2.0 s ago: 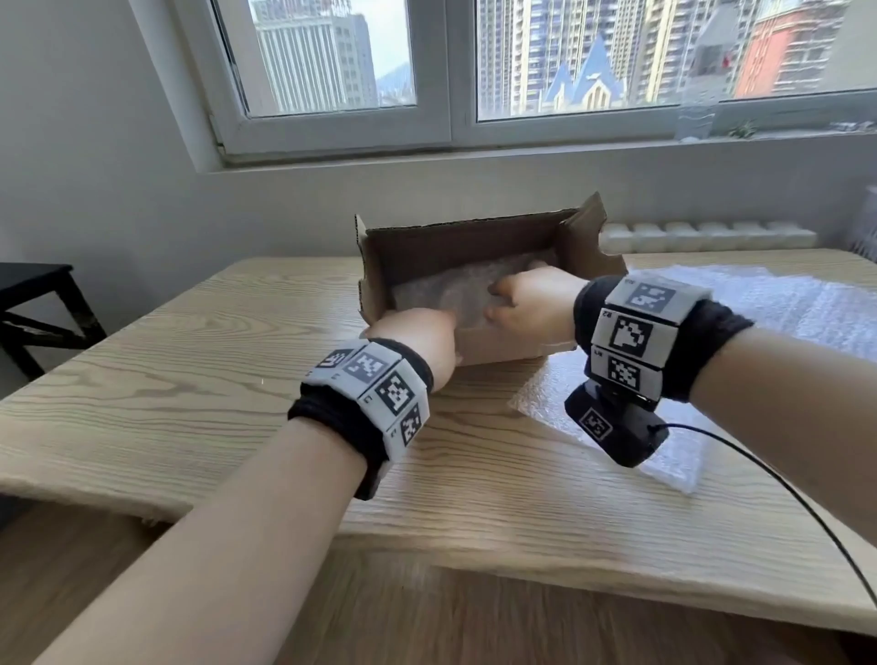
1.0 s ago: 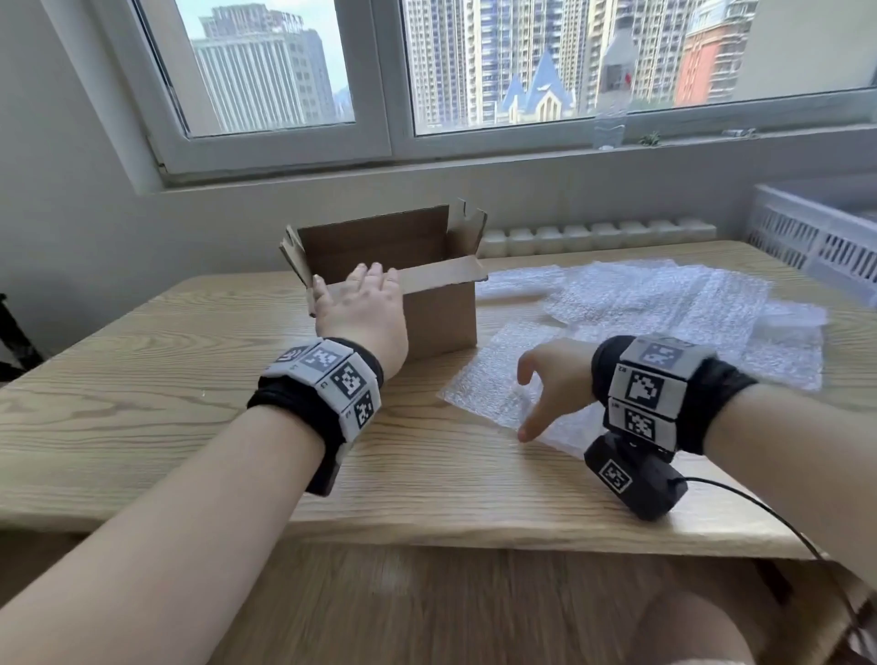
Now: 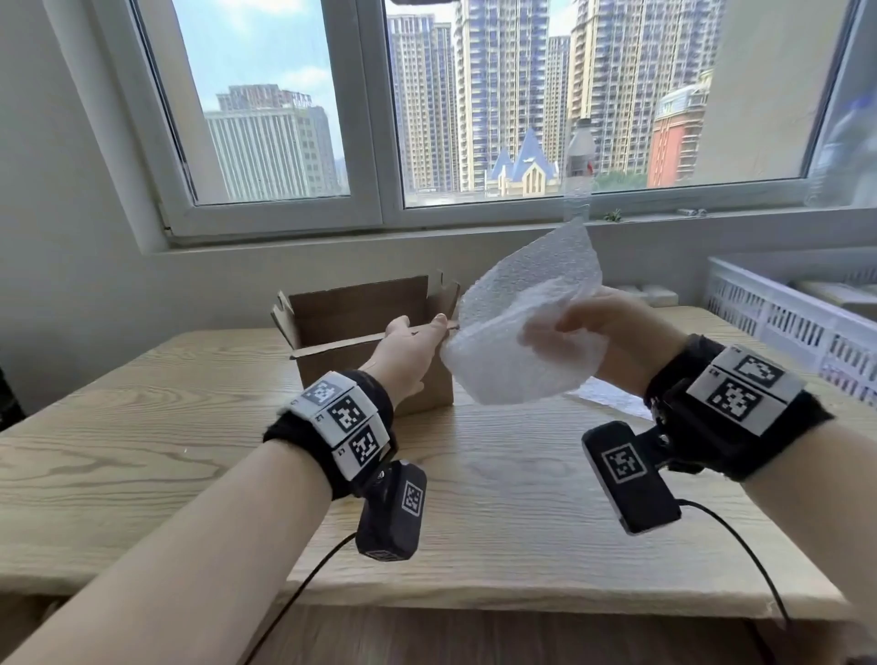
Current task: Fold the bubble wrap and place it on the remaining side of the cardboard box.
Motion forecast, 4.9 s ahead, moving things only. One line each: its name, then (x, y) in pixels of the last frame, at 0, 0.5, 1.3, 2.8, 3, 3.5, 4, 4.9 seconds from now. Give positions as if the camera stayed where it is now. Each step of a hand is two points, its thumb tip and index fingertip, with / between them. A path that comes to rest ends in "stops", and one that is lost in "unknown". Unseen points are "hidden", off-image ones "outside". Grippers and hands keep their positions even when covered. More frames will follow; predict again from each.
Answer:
cardboard box: (367, 343) (367, 343) (367, 343) (353, 357) (347, 350) (356, 348) (366, 347) (370, 353)
bubble wrap sheet: (528, 318) (518, 342) (480, 314) (375, 320) (377, 339) (367, 344) (363, 349) (366, 355)
left hand: (444, 310)/(407, 313) (435, 329)/(423, 309) (394, 301)/(390, 301) (357, 402)/(352, 367) (353, 399)/(349, 371) (356, 405)/(349, 370) (381, 405)/(354, 387) (358, 421)/(340, 395)
right hand: (549, 326)/(531, 311) (569, 318)/(584, 302) (536, 315)/(539, 300) (435, 320)/(431, 317) (441, 315)/(437, 287) (364, 356)/(386, 370) (387, 351)/(401, 344) (382, 422)/(381, 361)

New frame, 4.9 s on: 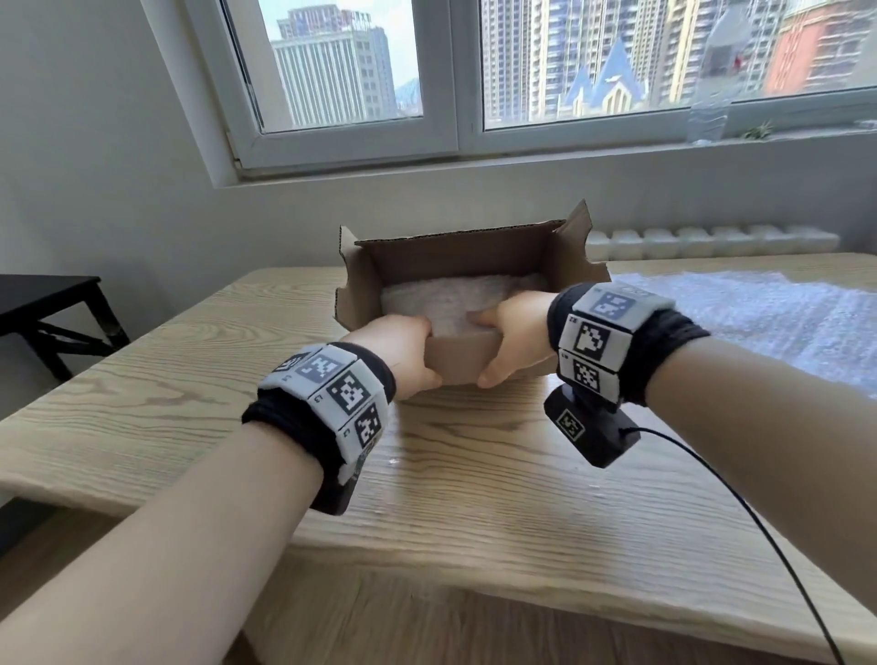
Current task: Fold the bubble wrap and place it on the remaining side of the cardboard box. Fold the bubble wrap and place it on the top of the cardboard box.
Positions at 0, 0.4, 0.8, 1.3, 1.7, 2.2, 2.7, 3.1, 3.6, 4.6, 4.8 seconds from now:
cardboard box: (466, 299) (468, 293) (472, 286) (469, 271) (462, 268) (459, 281) stops
bubble wrap sheet: (455, 302) (468, 295) (472, 292) (470, 287) (459, 277) hidden hidden hidden hidden hidden hidden
bubble wrap sheet: hidden hidden hidden hidden hidden (778, 313) (820, 306) (730, 187) (742, 218) (651, 312) (609, 300)
left hand: (445, 377)/(423, 346) (448, 316)/(444, 315) unknown
right hand: (473, 381)/(469, 308) (469, 396)/(480, 349) (475, 385)/(481, 327) (470, 365)/(502, 341) (472, 353)/(495, 310) (622, 343)/(646, 355) (727, 356)/(741, 379) (832, 213)/(820, 203) (854, 204)/outside (761, 181)/(761, 194) (707, 285)/(703, 231)

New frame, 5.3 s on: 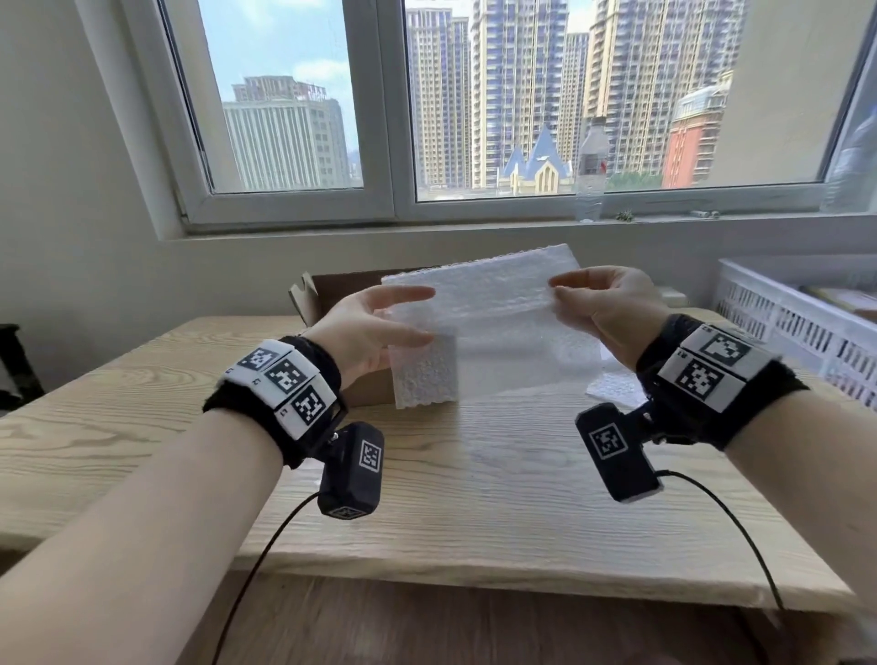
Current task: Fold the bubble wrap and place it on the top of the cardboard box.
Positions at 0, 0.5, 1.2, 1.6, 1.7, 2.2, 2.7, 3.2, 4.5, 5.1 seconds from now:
cardboard box: (359, 329) (359, 329) (383, 334) (383, 337) (380, 339) (383, 332) (386, 329) (387, 336) (388, 345) (392, 318)
bubble wrap sheet: (491, 326) (455, 305) (426, 248) (381, 295) (369, 309) (359, 316) (367, 321) (358, 338) (376, 332) (409, 289)
left hand: (430, 347)/(438, 297) (380, 277)/(384, 281) (352, 316)/(349, 329) (361, 360)/(349, 345) (364, 372)/(349, 352) (392, 381)/(365, 324) (401, 380)/(367, 354) (408, 395)/(373, 374) (409, 402)/(368, 380) (377, 347)/(374, 322)
right hand: (549, 297)/(547, 286) (514, 260)/(528, 257) (470, 235)/(481, 206) (433, 279)/(434, 273) (430, 300)/(420, 300) (430, 314)/(426, 294) (371, 337)/(392, 346) (387, 352)/(398, 343) (380, 352)/(418, 363) (491, 290)/(490, 292)

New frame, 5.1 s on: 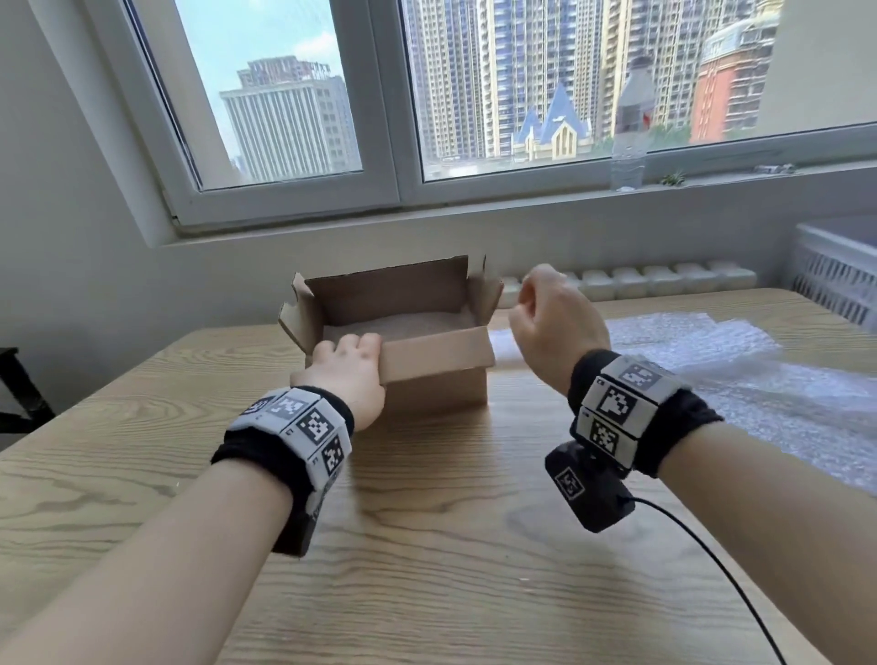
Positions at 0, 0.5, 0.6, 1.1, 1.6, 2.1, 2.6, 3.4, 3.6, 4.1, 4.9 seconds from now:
cardboard box: (397, 336) (402, 328) (403, 326) (401, 331) (417, 360) (416, 389) (413, 383) (411, 376) (411, 370) (420, 360) (418, 355)
bubble wrap sheet: (528, 343) (528, 343) (524, 318) (532, 305) (506, 183) (375, 364) (359, 402) (384, 371) (406, 363) (409, 357) hidden
left hand: (379, 377)/(374, 343) (360, 357)/(378, 334) (361, 357)/(379, 333) (353, 346)/(369, 333) (360, 376)/(384, 356) (373, 419)/(385, 393) (379, 422)/(367, 401) (423, 413)/(371, 388) (389, 363)/(395, 333) (388, 364)/(386, 356) (397, 326)/(392, 350)
right hand: (520, 300)/(519, 301) (525, 373)/(529, 361) (524, 376)/(527, 361) (560, 308)/(547, 304) (588, 210)/(574, 162) (474, 379)/(452, 360) (445, 366)/(415, 368) (413, 389)/(422, 383) (412, 386)/(419, 389) (441, 349)/(442, 333) (420, 324)/(449, 352)

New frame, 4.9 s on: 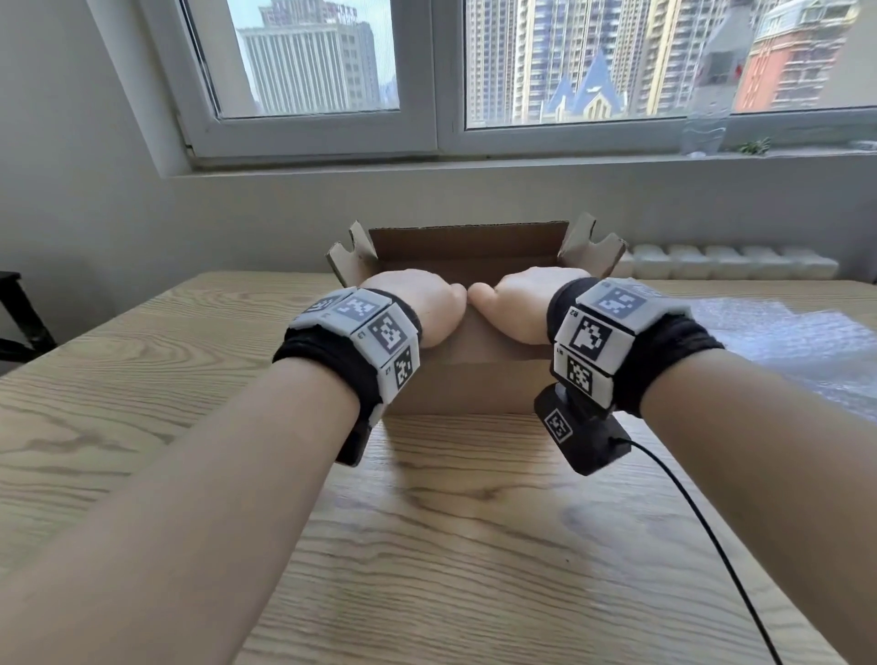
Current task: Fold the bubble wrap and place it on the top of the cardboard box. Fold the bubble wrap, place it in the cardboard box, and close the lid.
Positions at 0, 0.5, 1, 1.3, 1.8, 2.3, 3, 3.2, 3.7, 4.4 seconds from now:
bubble wrap sheet: (829, 384) (829, 384) (829, 384) (829, 384) (814, 404) (773, 469) (680, 517) (688, 534) (658, 413) (494, 233)
left hand: (445, 280)/(434, 309) (459, 271)/(424, 320) (478, 278)/(465, 270) (660, 314)/(676, 287) (815, 434)/(791, 388) (804, 491)/(811, 508) (670, 540)/(639, 483) (659, 509)/(655, 478) (615, 348)/(608, 337) (392, 212)/(412, 181)
right hand: (474, 280)/(499, 317) (480, 276)/(501, 313) (504, 243)/(504, 268) (693, 335)/(687, 340) outside outside (834, 569)/(811, 517) (868, 613)/(824, 542) (842, 421)/outside (616, 208)/(589, 181)

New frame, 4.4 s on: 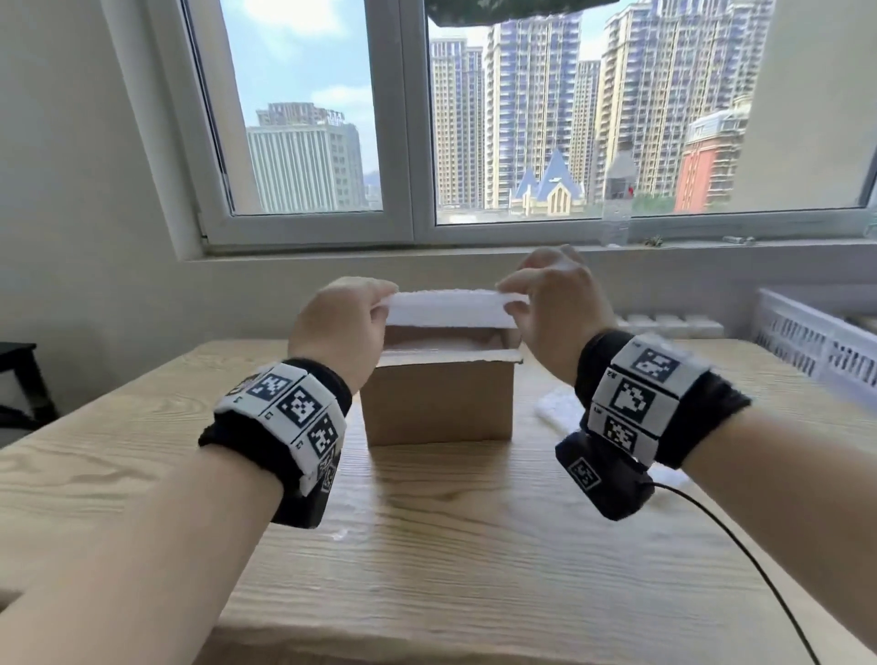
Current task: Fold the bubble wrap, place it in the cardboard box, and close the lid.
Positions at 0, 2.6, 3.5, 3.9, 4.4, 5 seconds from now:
bubble wrap sheet: (449, 307) (437, 353) (413, 344) stops
bubble wrap sheet: (575, 418) (575, 418) (575, 418) (575, 418) (636, 419) (652, 306)
left hand: (380, 297)/(392, 277) (423, 357)/(423, 362) (453, 315)/(442, 322) (585, 321)/(601, 338) (625, 354)/(635, 368) (626, 274)/(618, 304)
right hand: (509, 294)/(496, 278) (459, 354)/(450, 352) (503, 303)/(499, 310) (627, 451)/(623, 450) (653, 464)/(675, 463) (690, 306)/(658, 311)

